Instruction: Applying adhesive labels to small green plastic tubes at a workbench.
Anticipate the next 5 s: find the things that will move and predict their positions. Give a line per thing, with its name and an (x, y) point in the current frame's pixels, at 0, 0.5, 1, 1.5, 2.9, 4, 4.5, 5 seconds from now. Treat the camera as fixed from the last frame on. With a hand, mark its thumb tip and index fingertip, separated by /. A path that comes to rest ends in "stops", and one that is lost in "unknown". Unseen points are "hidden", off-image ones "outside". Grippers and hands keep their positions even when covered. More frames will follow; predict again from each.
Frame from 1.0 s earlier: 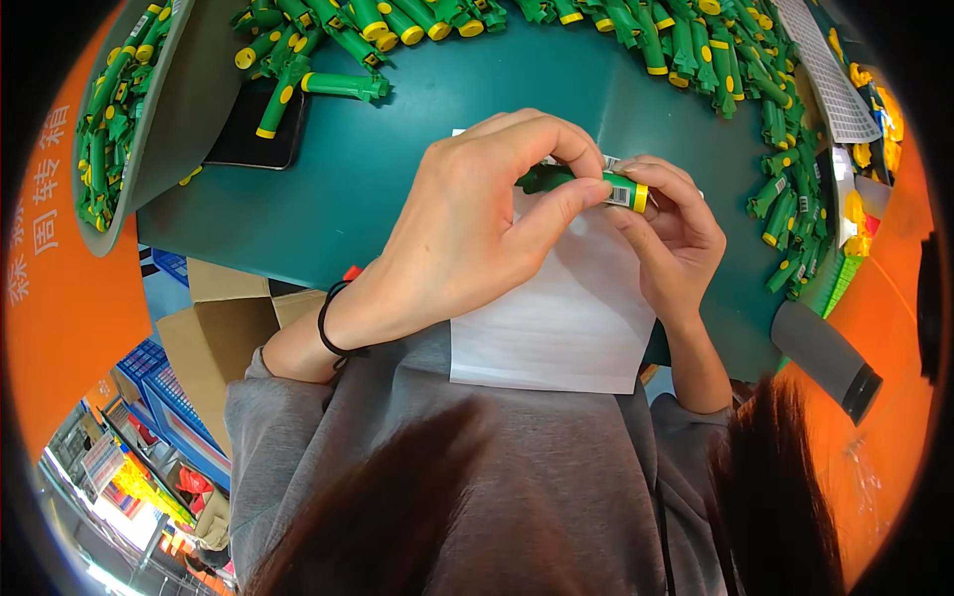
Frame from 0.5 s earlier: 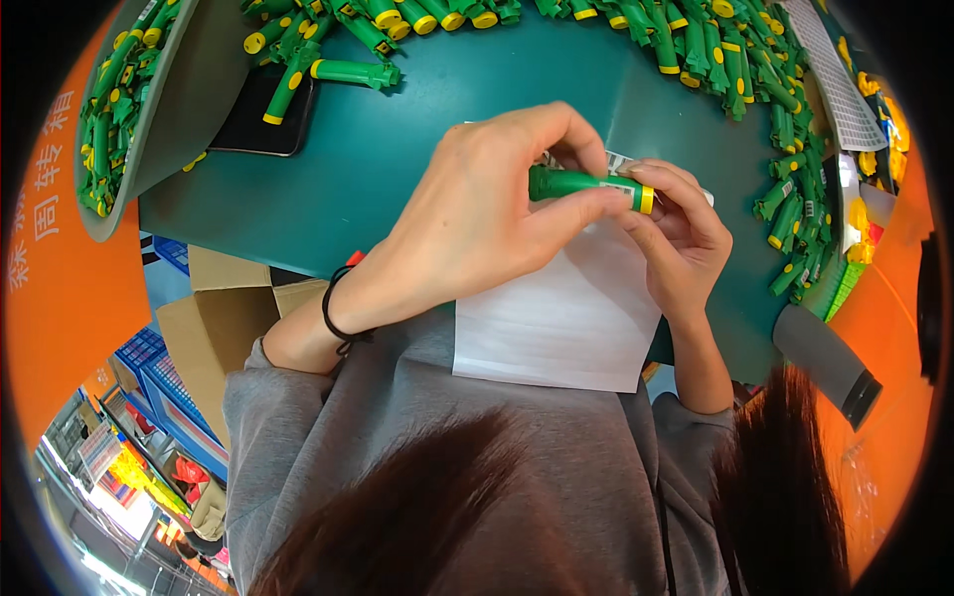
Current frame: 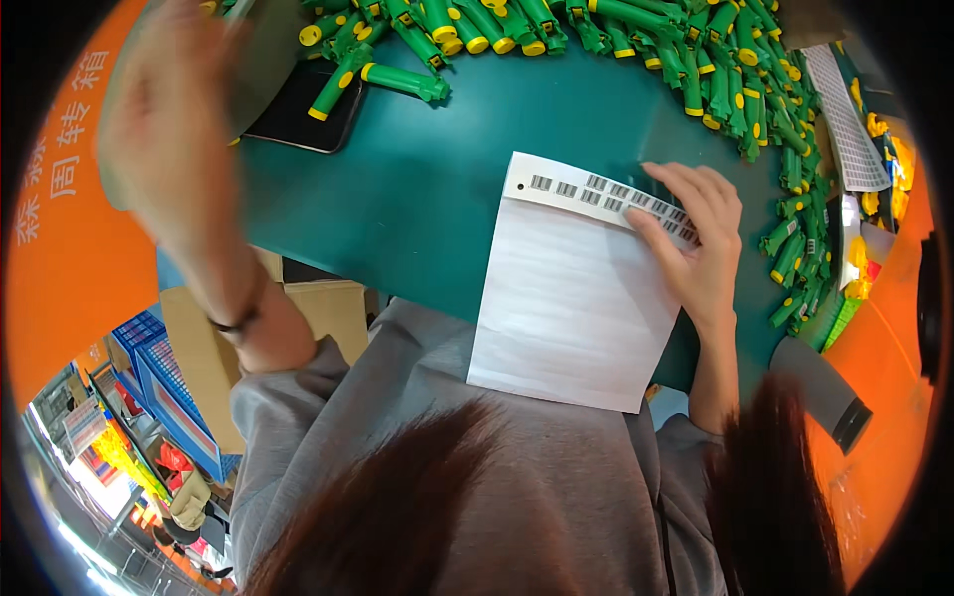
green tube with yellow cap: hidden hidden hidden (662, 115) (641, 216) hidden hidden hidden
green tube with yellow cap: hidden hidden hidden (620, 73) (539, 111) (533, 85) (649, 173) (655, 192)
white barcode label sheet: (578, 283) (584, 290) (586, 286) (590, 287) (586, 291) (586, 291) (580, 286) (599, 292)
left hand: (207, 3)/outside (568, 189)/(581, 172) (574, 182)/(575, 170) (570, 166)/(565, 157) (637, 217)/(634, 200) (460, 99)/(457, 59) (581, 186)/(591, 177) (635, 206)/(636, 191)
right hand: (649, 211)/(666, 172) (639, 200)/(639, 186) (653, 162)/(655, 150) (672, 137)/(683, 100) (650, 247)/(679, 203) (565, 97)/(542, 64) (660, 209)/(670, 174) (646, 230)/(670, 191)

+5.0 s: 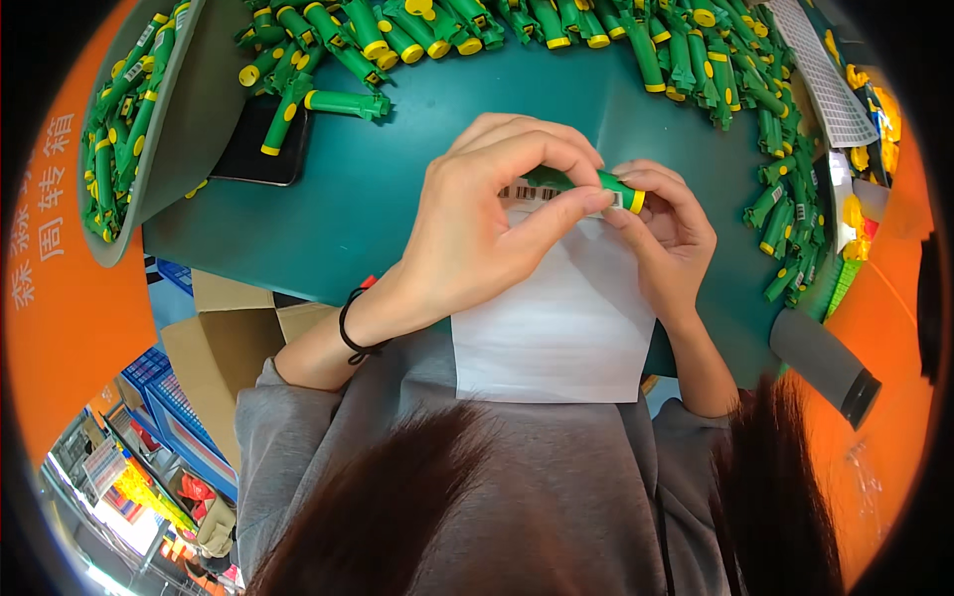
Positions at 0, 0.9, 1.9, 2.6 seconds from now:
green tube with yellow cap: (589, 185) (574, 202) (568, 214) (617, 272)
left hand: (583, 198)/(581, 182) (577, 203)/(572, 188) (600, 217)/(580, 220) (621, 289)/(624, 262)
right hand: (606, 218)/(625, 173) (598, 227)/(610, 179) (600, 235)/(607, 187) (760, 238)/(571, 110)

